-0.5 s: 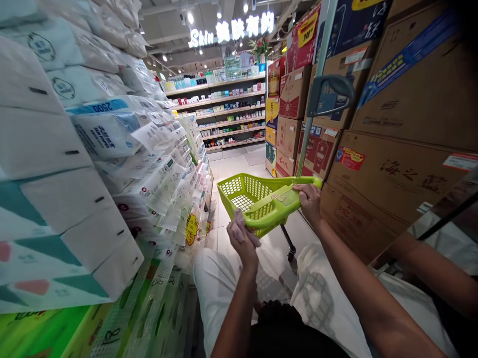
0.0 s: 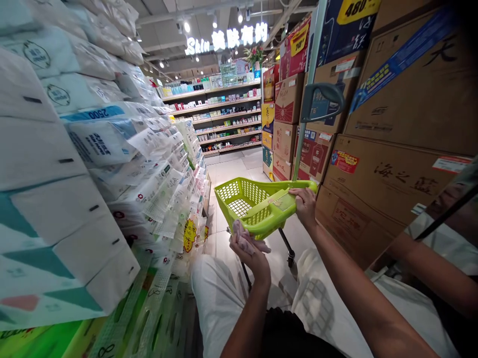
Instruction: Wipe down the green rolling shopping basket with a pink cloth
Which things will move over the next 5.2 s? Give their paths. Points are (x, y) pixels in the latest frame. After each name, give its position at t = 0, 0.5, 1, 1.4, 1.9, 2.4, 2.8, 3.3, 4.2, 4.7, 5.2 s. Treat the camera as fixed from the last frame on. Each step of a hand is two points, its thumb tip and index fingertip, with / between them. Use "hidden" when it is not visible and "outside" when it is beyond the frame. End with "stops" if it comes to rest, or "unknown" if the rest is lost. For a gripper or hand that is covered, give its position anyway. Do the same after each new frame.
pink cloth: (245, 238) (254, 237) (259, 227) (236, 221) (239, 215) (242, 210) (244, 213) (242, 214) (245, 221) (246, 225) (248, 229)
left hand: (247, 237)/(244, 233) (252, 238)/(249, 232) (267, 235)/(268, 227) (239, 227)/(239, 219) unknown
right hand: (299, 196)/(289, 195) (291, 198)/(282, 196) (287, 198)/(278, 195) (289, 198)/(280, 196) (292, 193)/(285, 192) (272, 207)/(267, 210) (272, 207)/(272, 215) (279, 208)/(275, 215) (284, 208)/(281, 217) stops

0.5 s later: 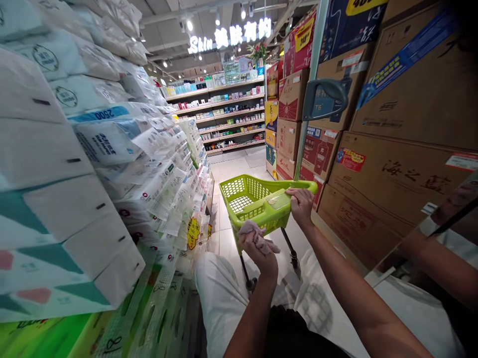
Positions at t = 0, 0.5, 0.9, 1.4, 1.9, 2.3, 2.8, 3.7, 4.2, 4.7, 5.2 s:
pink cloth: (255, 237) (260, 227) (237, 220) (241, 215) (244, 210) (246, 212) (243, 213) (246, 220) (248, 224) (249, 228) (251, 232)
left hand: (253, 238)/(250, 231) (268, 235)/(269, 227) (240, 226)/(240, 218) unknown
right hand: (292, 197)/(284, 196) (289, 198)/(280, 195) (291, 197)/(282, 195) (294, 192)/(287, 192) (274, 207)/(269, 209) (274, 206)/(273, 215) (281, 208)/(276, 215) (285, 207)/(282, 216) (288, 207)/(284, 216) (286, 208)/(283, 217) (281, 211)/(278, 220)

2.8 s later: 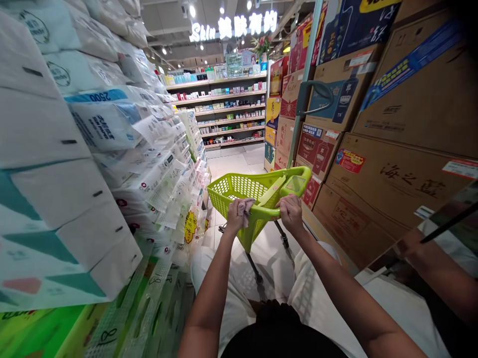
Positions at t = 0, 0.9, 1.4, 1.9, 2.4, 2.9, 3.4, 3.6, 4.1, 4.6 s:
pink cloth: (244, 209) (247, 216) (248, 220) (249, 224) (251, 228) (247, 225) (245, 224) (245, 235) (246, 237) (248, 242)
left hand: (242, 203)/(245, 205) (246, 215)/(248, 213) unknown

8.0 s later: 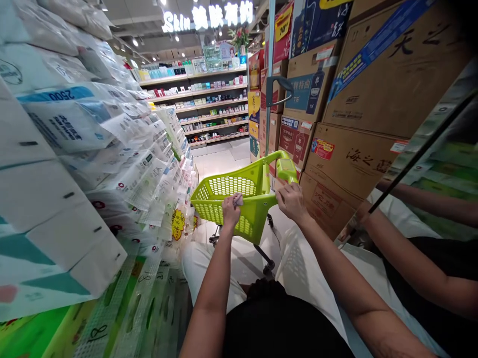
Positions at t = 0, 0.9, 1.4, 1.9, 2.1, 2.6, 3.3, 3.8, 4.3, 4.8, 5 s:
green rolling shopping basket: (239, 198) (241, 198) (240, 199) (242, 197) (244, 198) (247, 199) (251, 199) (251, 196) (246, 200) stops
pink cloth: (237, 201) (249, 202) (249, 202) (239, 205) (248, 205) (232, 211) (213, 218) (215, 221) (205, 217) (204, 216) (233, 211)
left hand: (234, 207)/(237, 195) (245, 211)/(247, 198) (247, 212)/(250, 199) (241, 214)/(244, 200) (240, 215)/(244, 202) (231, 221)/(233, 207) (215, 227)/(212, 213) (221, 228)/(211, 219) (213, 222)/(208, 212) (212, 217)/(207, 210) (239, 216)/(234, 206)
right hand: (277, 193)/(277, 196) (286, 189)/(284, 194) (278, 197)/(276, 196) (280, 195)/(277, 194) (272, 201)/(266, 196) (268, 207)/(262, 199) (263, 210)/(255, 202) (278, 192)/(278, 193) (269, 198)/(270, 197) stops

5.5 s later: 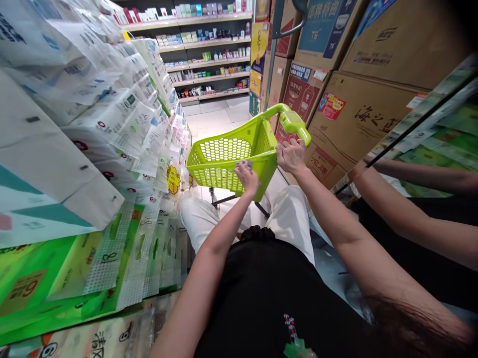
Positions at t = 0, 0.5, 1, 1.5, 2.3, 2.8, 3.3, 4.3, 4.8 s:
pink cloth: (243, 167) (241, 169) (260, 172) (249, 173) (222, 177) (204, 171) (190, 171) (266, 141) (271, 135)
left hand: (249, 172)/(243, 162) (248, 174)/(247, 165) (259, 181)/(264, 175) (246, 181)/(250, 175) (219, 180)/(222, 175) (205, 180)/(204, 174) (197, 174)/(191, 169) (268, 142)/(264, 128) (275, 136)/(279, 137)
right hand: (278, 148)/(276, 151) (278, 149)/(276, 153) (280, 149)/(278, 153) (280, 151)/(277, 154) (280, 151)/(279, 155) (279, 152)/(278, 154) (279, 150)/(278, 155) (289, 156)/(282, 148) (288, 154)/(280, 147)

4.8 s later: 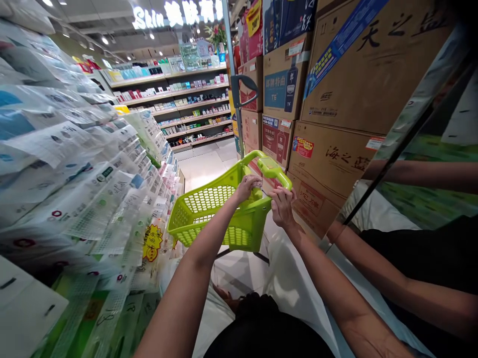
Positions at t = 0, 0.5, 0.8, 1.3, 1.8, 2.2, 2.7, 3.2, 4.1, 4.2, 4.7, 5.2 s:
green rolling shopping basket: (224, 208) (223, 203) (225, 202) (226, 202) (229, 203) (231, 207) (238, 209) (236, 207) (235, 216) (235, 217) stops
pink cloth: (254, 183) (253, 180) (255, 182) (252, 175) (252, 171) (238, 166) (232, 166) (232, 167) (237, 169) (231, 169) (211, 170) (214, 174)
left hand: (258, 183)/(263, 184) (255, 180)/(259, 181) (255, 182)/(259, 183) (251, 177)/(255, 177) (250, 174)/(254, 173) (241, 171)/(246, 168) (233, 168)/(238, 166) (234, 170)/(238, 167) (241, 171)/(247, 169) (233, 172)/(240, 170) (213, 174)/(218, 172) (218, 178)/(222, 176)
right hand: (273, 203)/(264, 196) (271, 196)/(263, 190) (274, 194)/(264, 189) (279, 189)/(268, 188) (277, 179)/(274, 178) (274, 177)/(274, 170) (275, 172)/(274, 166) (270, 169)/(268, 161) (265, 167)/(261, 160) (264, 167)/(260, 160) (260, 168)/(257, 167) (258, 169)/(255, 171)

